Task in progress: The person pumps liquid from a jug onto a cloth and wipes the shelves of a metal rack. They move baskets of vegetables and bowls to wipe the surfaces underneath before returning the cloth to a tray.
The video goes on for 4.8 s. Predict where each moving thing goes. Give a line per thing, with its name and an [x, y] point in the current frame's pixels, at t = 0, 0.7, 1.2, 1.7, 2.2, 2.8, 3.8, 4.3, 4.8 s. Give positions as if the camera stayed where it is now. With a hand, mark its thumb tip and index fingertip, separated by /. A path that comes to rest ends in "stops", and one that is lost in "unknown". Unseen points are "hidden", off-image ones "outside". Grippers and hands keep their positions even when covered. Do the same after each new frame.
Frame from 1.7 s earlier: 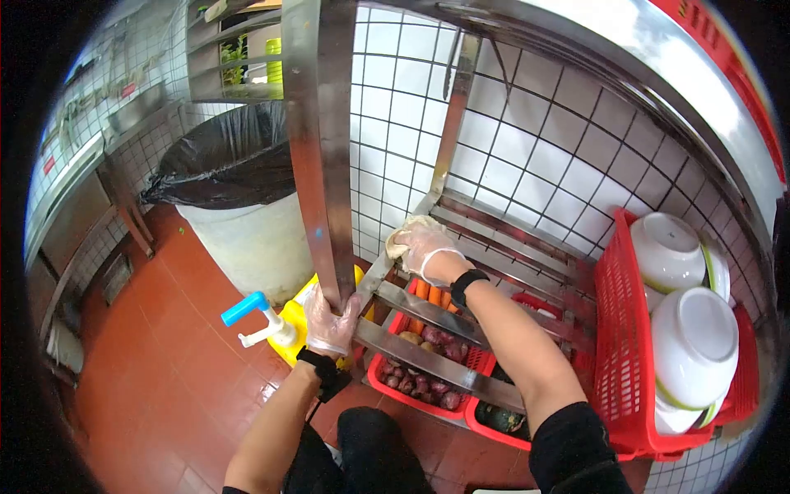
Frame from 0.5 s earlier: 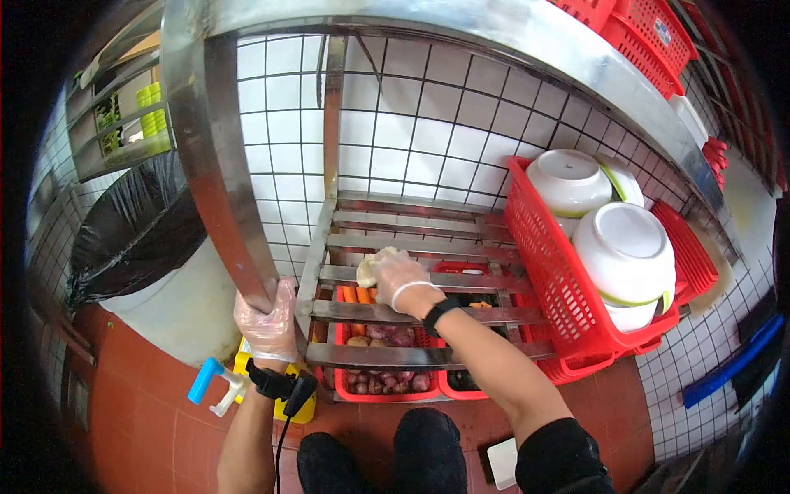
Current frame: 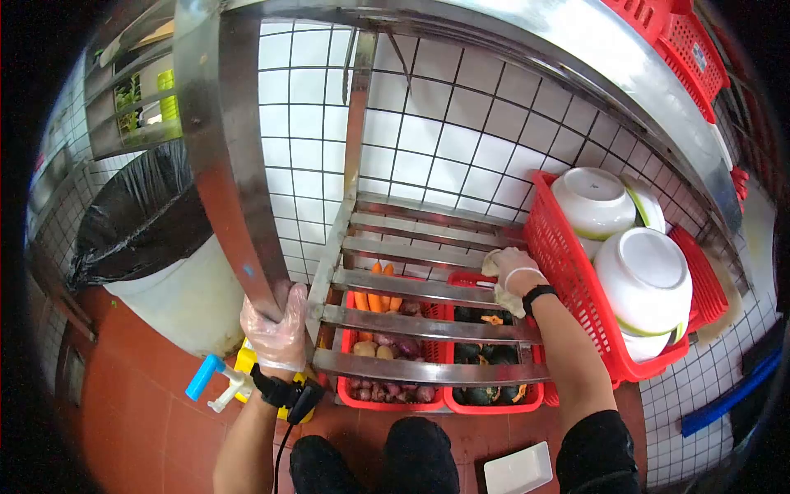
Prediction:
cream cleaning cloth: [500, 277] [351, 243] [495, 273] [367, 299] [417, 316] [352, 308] [340, 307] [506, 332] [434, 325]
right hand: [505, 273]/[496, 262] [357, 248]/[356, 246] [492, 279]/[489, 265] [376, 312]/[356, 305] [434, 344]/[415, 338] [352, 339]/[340, 325] [351, 336]/[338, 324] [506, 351]/[498, 347] [448, 339]/[429, 334]

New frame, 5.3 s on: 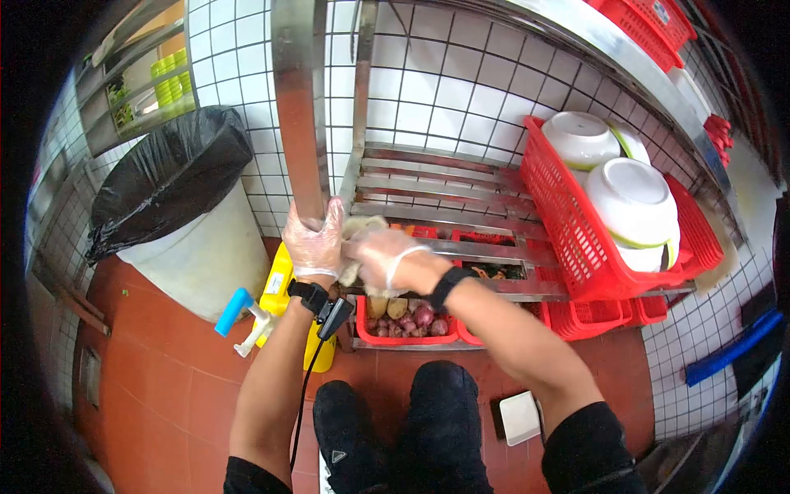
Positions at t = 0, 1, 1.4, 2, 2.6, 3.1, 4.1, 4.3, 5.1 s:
cream cleaning cloth: [358, 241] [395, 275] [386, 274] [498, 286] [420, 279] [530, 285] [486, 222] [500, 198] [391, 153]
left hand: [336, 202]/[320, 201] [342, 207]/[320, 206] [341, 211]/[315, 210] [341, 203]/[322, 201] [335, 208]/[319, 204] [332, 206]/[317, 199] [328, 210]/[315, 204] [320, 210]/[311, 220] [326, 221]/[317, 218]
right hand: [371, 263]/[351, 257] [382, 299]/[367, 287] [363, 300]/[353, 281] [491, 313]/[483, 304] [407, 311]/[399, 297] [518, 307]/[515, 296] [497, 215]/[488, 208] [501, 183]/[495, 177] [402, 153]/[390, 150]

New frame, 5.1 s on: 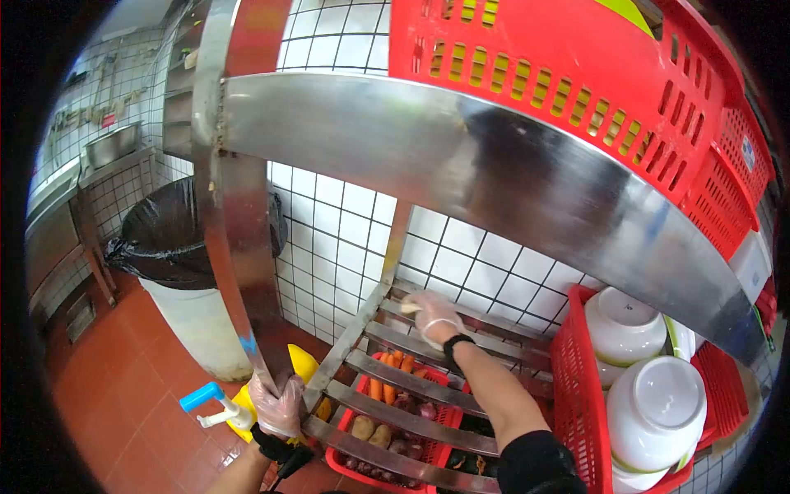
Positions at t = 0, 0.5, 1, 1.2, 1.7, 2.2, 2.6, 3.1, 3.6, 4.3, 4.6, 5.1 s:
cream cleaning cloth: [410, 306] [505, 323] [525, 351] [528, 359] [530, 371] [517, 405] [515, 413] [515, 409] [523, 412] [528, 425] [510, 452] [520, 450]
right hand: [421, 311]/[410, 303] [508, 328]/[501, 322] [523, 339]/[530, 337] [523, 358]/[530, 352] [533, 385]/[530, 371] [516, 409]/[515, 395] [518, 409]/[514, 394] [521, 410]/[519, 392] [516, 404]/[527, 400] [517, 420]/[531, 414] [510, 445]/[504, 432] [512, 436]/[519, 433]

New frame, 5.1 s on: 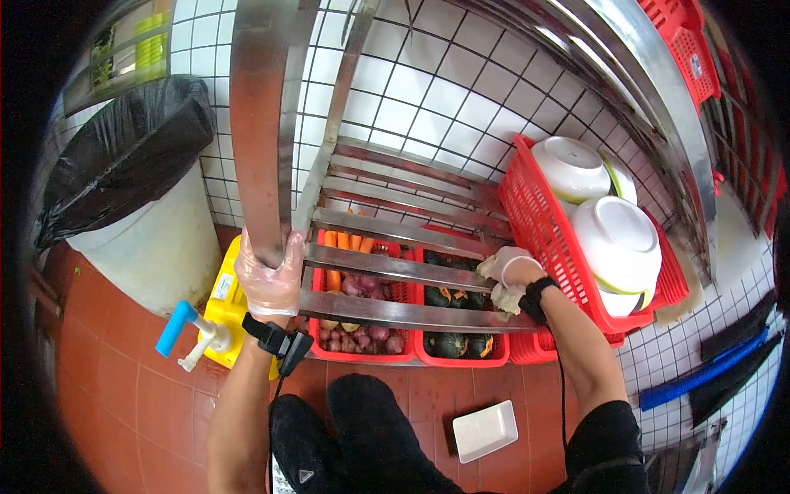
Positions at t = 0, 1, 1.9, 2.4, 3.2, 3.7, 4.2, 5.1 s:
cream cleaning cloth: [501, 283] [512, 280] [502, 317] [517, 319] [480, 219] [481, 222] [484, 215] [476, 197]
left hand: [295, 234]/[277, 225] [291, 233]/[275, 225] [292, 237]/[274, 226] [292, 240]/[275, 233] [279, 251]/[261, 240] [279, 249]/[266, 243] [282, 251]/[269, 244] [288, 252]/[275, 246]
right hand: [491, 269]/[495, 267] [507, 269]/[504, 266] [493, 312]/[496, 303] [503, 305]/[503, 303] [470, 201]/[482, 203] [471, 206]/[476, 208] [479, 199]/[486, 200] [466, 183]/[480, 181]

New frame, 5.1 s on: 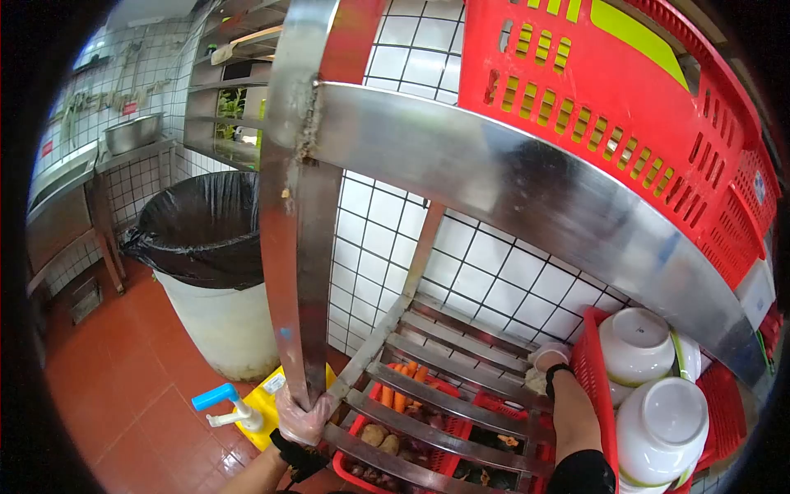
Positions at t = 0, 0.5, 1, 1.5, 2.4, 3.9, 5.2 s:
cream cleaning cloth: [538, 370] [526, 365] [497, 434] outside outside stops
red basket of white bowls: [642, 408] [642, 408] [642, 408] [642, 408] [642, 408] [625, 445] [519, 424]
left hand: [324, 397]/[316, 388] [322, 391]/[314, 386] [328, 382]/[318, 367] [331, 376]/[325, 365] [288, 346]/[280, 331] [611, 476]/[587, 483] [375, 430]/[368, 434]
right hand: [530, 356]/[546, 353] [516, 357]/[526, 356] [492, 474]/[492, 449] outside outside [687, 475]/[675, 484] outside

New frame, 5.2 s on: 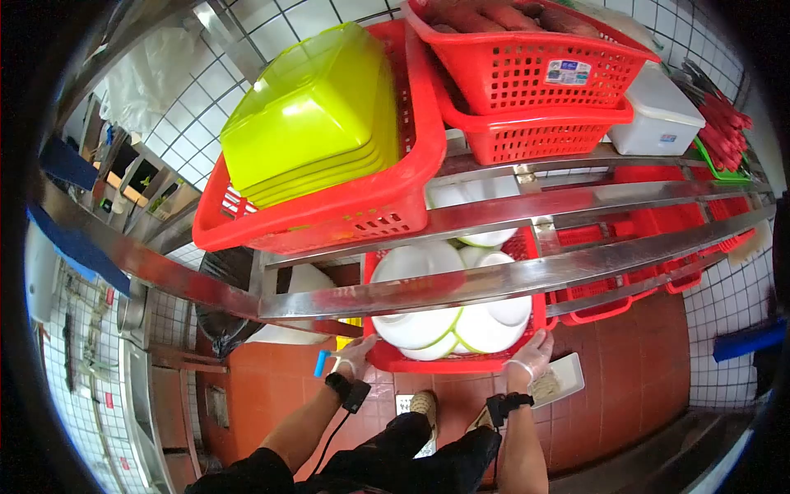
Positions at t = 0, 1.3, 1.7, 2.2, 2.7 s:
red basket of white bowls: [454, 284] [424, 277] [427, 287] stops
left hand: [372, 335]/[376, 334] [349, 335]/[359, 336] [321, 363]/[336, 371] [385, 483]/[375, 480] [444, 457]/[437, 457]
right hand: [543, 331]/[545, 330] [519, 316]/[522, 317] [572, 457]/[574, 456] [627, 476]/[623, 475] [682, 394]/[679, 395]

